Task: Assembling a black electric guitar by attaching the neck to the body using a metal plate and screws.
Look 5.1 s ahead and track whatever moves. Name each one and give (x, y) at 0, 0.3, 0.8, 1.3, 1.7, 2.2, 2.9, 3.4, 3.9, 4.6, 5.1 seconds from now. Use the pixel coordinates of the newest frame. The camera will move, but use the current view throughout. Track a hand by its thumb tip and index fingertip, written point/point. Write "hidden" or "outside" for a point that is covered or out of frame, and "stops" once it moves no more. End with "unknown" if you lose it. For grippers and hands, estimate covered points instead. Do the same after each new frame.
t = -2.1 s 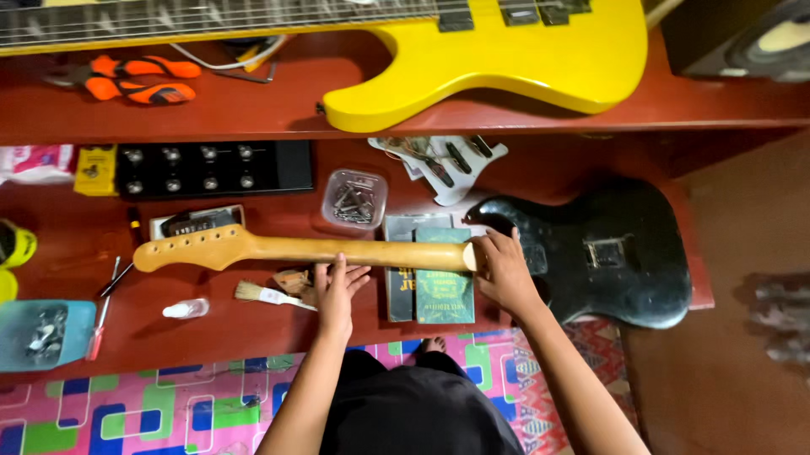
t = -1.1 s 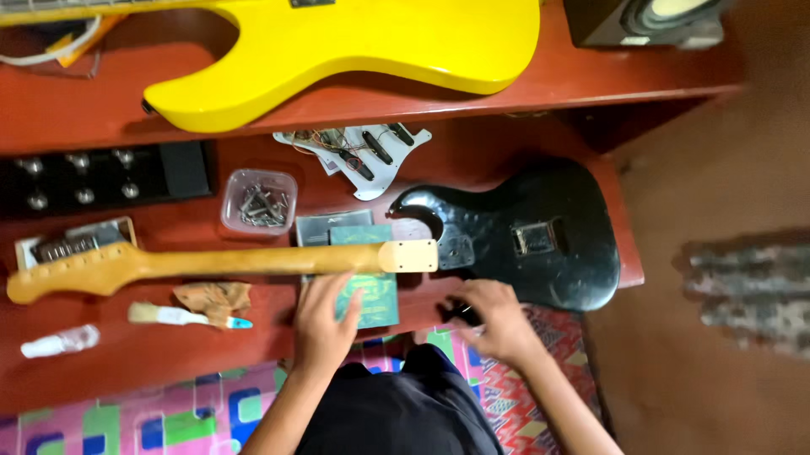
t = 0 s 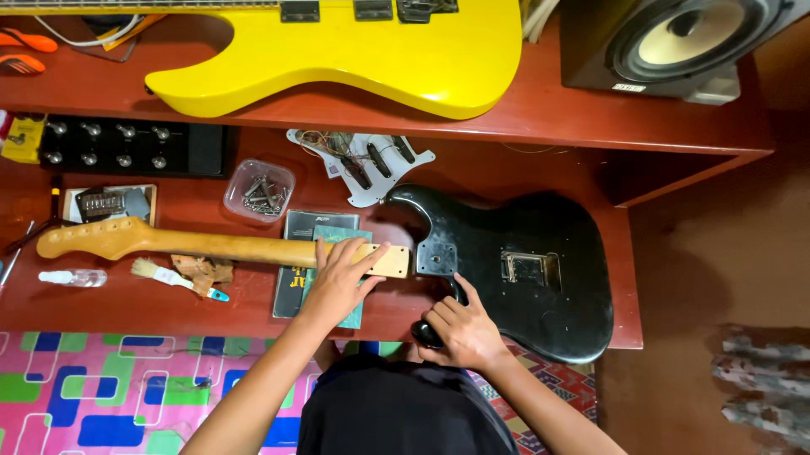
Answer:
wooden guitar neck: (228, 246) (222, 245) (214, 245) (200, 237) (197, 240) (183, 235) stops
black guitar body: (513, 272) (501, 270) (489, 271) (484, 270) (481, 268) (479, 254) (476, 249) (482, 260) (485, 258) (485, 257) (492, 257)
green book: (337, 276) (337, 276) (337, 276) (337, 276) (337, 276) (337, 276) (337, 276) (337, 276) (347, 275) (356, 270) (360, 272)
dark book with yellow lettering: (299, 269) (299, 269) (299, 269) (299, 269) (299, 269) (299, 269) (299, 269) (299, 269) (308, 232) (351, 314) (363, 323)
left hand: (383, 278)/(388, 247) (384, 279)/(389, 248) (385, 282)/(378, 234) (385, 279)/(386, 235) (388, 279)/(383, 245) (387, 280)/(385, 247) (397, 282)/(386, 239) (361, 289)/(304, 252) (340, 286)/(291, 268) (372, 317)/(343, 270) (390, 320)/(356, 277)
right hand: (414, 342)/(430, 322) (404, 341)/(418, 318) (386, 338)/(401, 317) (384, 340)/(394, 316) (382, 333)/(390, 314) (396, 282)/(392, 240) (391, 280)/(389, 244) (391, 284)/(383, 246) (389, 283)/(383, 250) (388, 280)/(381, 243) (398, 280)/(389, 247)

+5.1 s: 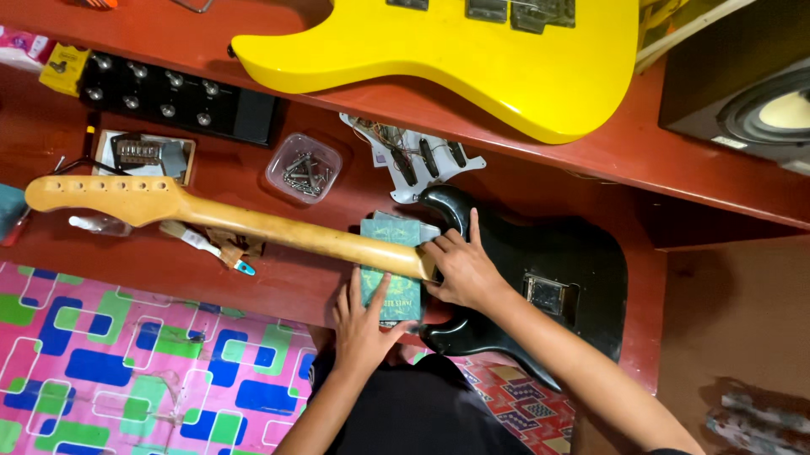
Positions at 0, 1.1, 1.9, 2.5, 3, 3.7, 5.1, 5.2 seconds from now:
wooden guitar neck: (233, 220) (233, 220) (254, 217) (262, 211) (246, 209) (256, 214) (278, 214) (279, 214)
dark book with yellow lettering: (387, 324) (350, 284) stops
left hand: (414, 325)/(387, 276) (400, 311)/(386, 272) (416, 281)/(422, 247) (417, 280)/(422, 244) (418, 283)/(421, 244) (412, 292)/(450, 238) (429, 270)/(459, 261) (427, 271)/(459, 262)
right hand: (429, 286)/(425, 251) (426, 286)/(427, 252) (587, 269)/(626, 273) (565, 270)/(627, 261) (437, 297)/(446, 243) (446, 363)/(489, 277) (451, 334)/(448, 322) (450, 332)/(446, 322)

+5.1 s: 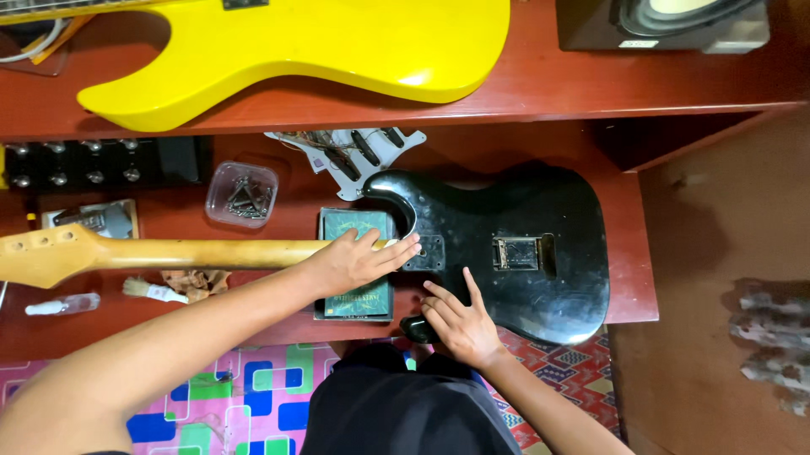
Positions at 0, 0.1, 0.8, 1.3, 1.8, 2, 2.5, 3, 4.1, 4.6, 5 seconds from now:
black guitar body: (504, 253) (502, 253) (502, 252) (500, 252) (499, 255) (501, 248) (499, 232) (498, 237) (498, 242) stops
left hand: (391, 262)/(416, 245) (389, 263)/(415, 247) (382, 260)/(414, 243) (380, 270)/(408, 254) (311, 267)/(261, 265) (296, 249)/(269, 256) (293, 250)/(281, 249) (293, 250)/(288, 248) (305, 257)/(300, 250) (296, 257)/(304, 256) (305, 261)/(297, 254)
right hand: (425, 320)/(422, 308) (425, 317)/(421, 308) (418, 340)/(423, 305) (417, 336)/(420, 306) (411, 329)/(411, 299) (414, 289)/(414, 230) (403, 270)/(398, 233) (402, 275)/(396, 235) (393, 282)/(390, 239) (385, 291)/(377, 229) (402, 280)/(395, 236)

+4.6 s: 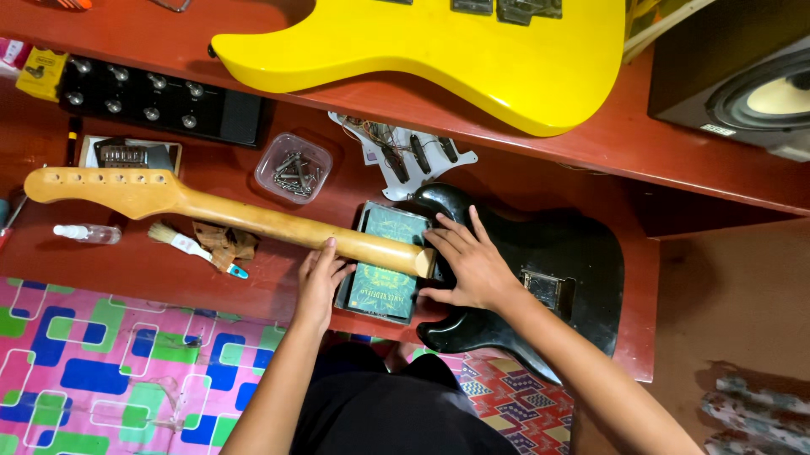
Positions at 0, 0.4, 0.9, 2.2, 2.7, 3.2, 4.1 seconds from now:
right hand: (417, 295)/(423, 234) (434, 289)/(437, 246) (427, 287)/(431, 248) (439, 294)/(439, 243) stops

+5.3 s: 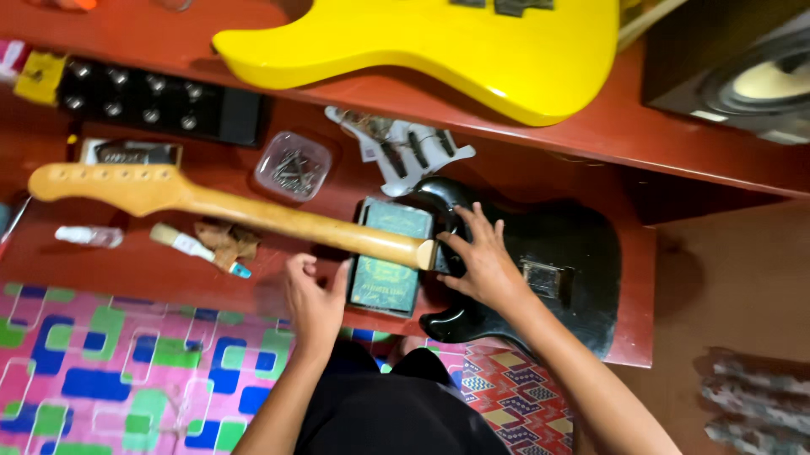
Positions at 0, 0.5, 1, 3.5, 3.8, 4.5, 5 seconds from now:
metal neck plate: hidden hidden hidden hidden (96, 142) outside (416, 315)
left hand: (345, 266)/(309, 259) (398, 264)/(404, 237) (397, 266)/(404, 237) unknown
right hand: (443, 283)/(441, 238) (449, 282)/(443, 237) (448, 281)/(443, 237) (126, 164)/(131, 157) (85, 147)/(97, 141) outside (423, 331)/(436, 302)

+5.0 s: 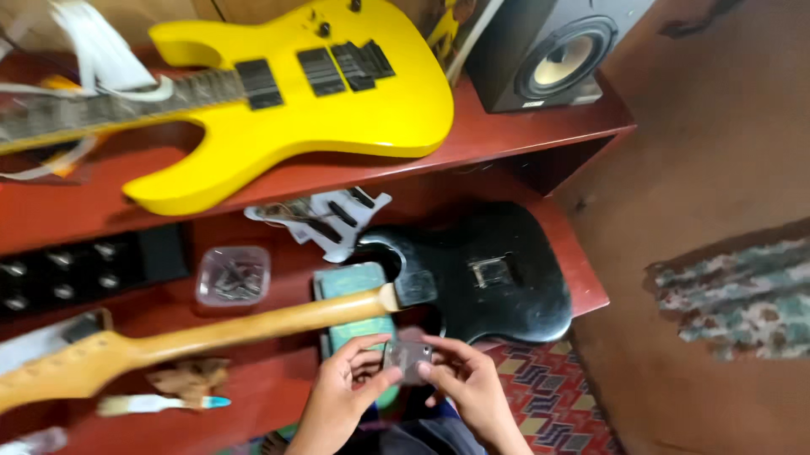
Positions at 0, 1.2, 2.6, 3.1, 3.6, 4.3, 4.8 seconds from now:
metal neck plate: (408, 358) (423, 287) stops
left hand: (398, 372)/(393, 338) (416, 313)/(404, 280) stops
right hand: (420, 369)/(419, 338) (442, 305)/(431, 271) stops

